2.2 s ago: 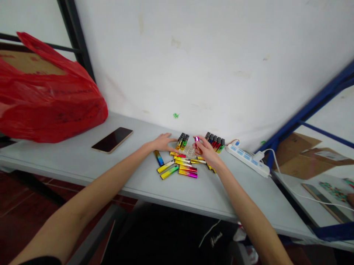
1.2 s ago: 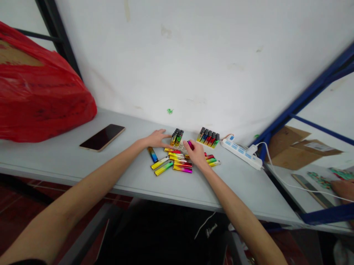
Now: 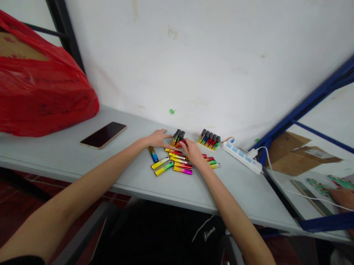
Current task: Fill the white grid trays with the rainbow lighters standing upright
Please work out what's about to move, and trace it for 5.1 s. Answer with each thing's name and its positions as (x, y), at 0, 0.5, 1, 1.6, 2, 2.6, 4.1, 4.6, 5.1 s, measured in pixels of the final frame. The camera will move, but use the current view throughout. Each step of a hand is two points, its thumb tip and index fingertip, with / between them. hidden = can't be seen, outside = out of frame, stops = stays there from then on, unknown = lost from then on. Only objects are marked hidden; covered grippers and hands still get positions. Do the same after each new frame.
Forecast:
silver and gold lighter: (178, 156) (178, 156) (178, 154) (193, 146) (193, 147) (192, 141) (185, 140) stops
right hand: (179, 143)/(181, 146) (180, 152)/(181, 154) (182, 157)/(182, 153) (192, 139)/(189, 140) (187, 143)/(194, 152) (190, 139)/(189, 143) (200, 151)/(199, 152) (201, 153)/(202, 150) (198, 140)/(196, 141)

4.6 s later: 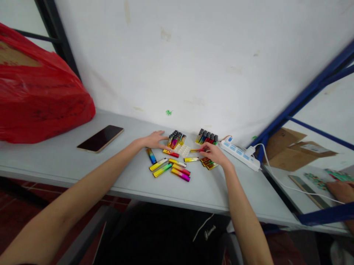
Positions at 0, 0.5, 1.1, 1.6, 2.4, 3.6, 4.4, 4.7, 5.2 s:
red and gold lighter: (197, 151) (196, 144) (195, 147) (193, 143) (182, 141) stops
silver and gold lighter: (178, 163) (178, 163) (178, 163) (178, 163) (178, 163) (179, 152) (189, 148) stops
right hand: (199, 152)/(200, 150) (195, 140)/(194, 141) (189, 143)/(193, 152) (189, 141)/(190, 147) (183, 144)/(184, 147) (179, 156)/(180, 155) (183, 145)/(188, 153) (185, 147)/(191, 155) (185, 145)/(185, 149)

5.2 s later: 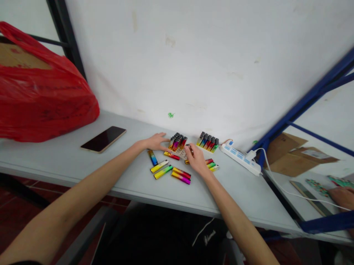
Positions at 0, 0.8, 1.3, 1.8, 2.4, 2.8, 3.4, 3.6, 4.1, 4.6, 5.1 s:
silver and gold lighter: (191, 149) (185, 146) (182, 145) (182, 145) (182, 145) (182, 145) (182, 145) (182, 145) (182, 145) (182, 145) hidden
green and gold lighter: (211, 165) (211, 165) (211, 165) (211, 165) (203, 159) (197, 150) (192, 150) (193, 152) (191, 150) (191, 148) (181, 145)
right hand: (186, 147)/(186, 152) (183, 146)/(183, 149) (188, 144)/(190, 149) (207, 166)/(211, 160) (200, 159)/(204, 153) (197, 147)/(197, 142) (186, 148)/(185, 152) (185, 149)/(192, 159) (185, 148)/(187, 153) (186, 146)/(188, 152) (178, 150)/(182, 152)

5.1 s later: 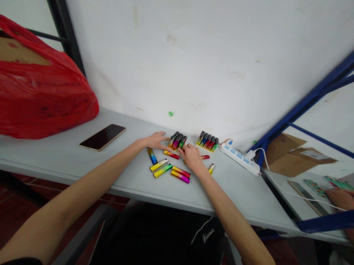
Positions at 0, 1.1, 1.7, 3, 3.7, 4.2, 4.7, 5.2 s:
silver and gold lighter: (211, 169) (213, 166) (191, 149) (190, 148) (181, 145) stops
silver and gold lighter: (187, 160) (187, 160) (187, 160) (187, 160) (187, 160) (187, 160) (192, 160) (204, 149)
right hand: (178, 149)/(182, 151) (208, 161)/(209, 155) (187, 144)/(190, 156) (185, 146)/(187, 154) (178, 148)/(181, 150) (193, 149)/(192, 152) (192, 162)/(192, 160) (201, 148)/(200, 146)

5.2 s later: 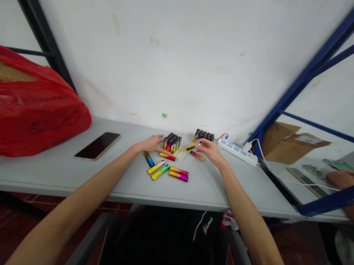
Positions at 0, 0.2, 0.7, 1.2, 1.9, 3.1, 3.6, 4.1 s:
silver and gold lighter: (193, 146) (197, 146) (195, 147) (190, 146) (185, 144) (182, 145) stops
red and gold lighter: (197, 156) (197, 156) hidden hidden hidden (192, 147) (191, 148) (189, 149)
right hand: (196, 146)/(196, 144) (199, 139)/(197, 141) (187, 144)/(195, 153) (188, 143)/(186, 147) (181, 145)/(183, 148) (186, 145)/(190, 153) (186, 147)/(191, 155) (184, 146)/(187, 153)

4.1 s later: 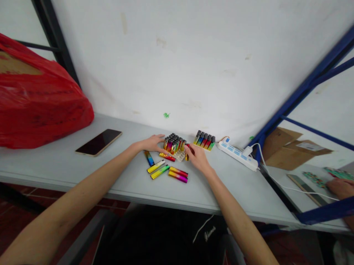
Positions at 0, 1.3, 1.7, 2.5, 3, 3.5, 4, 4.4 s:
red and gold lighter: (190, 150) (181, 146) (181, 146) (181, 146) (181, 146) (181, 146) hidden hidden
red and gold lighter: (179, 172) (179, 172) (182, 157) (188, 153) (191, 151) (187, 150) (183, 146) (181, 148)
right hand: (185, 147)/(188, 154) (174, 168)/(179, 167) (178, 157)/(178, 158) unknown

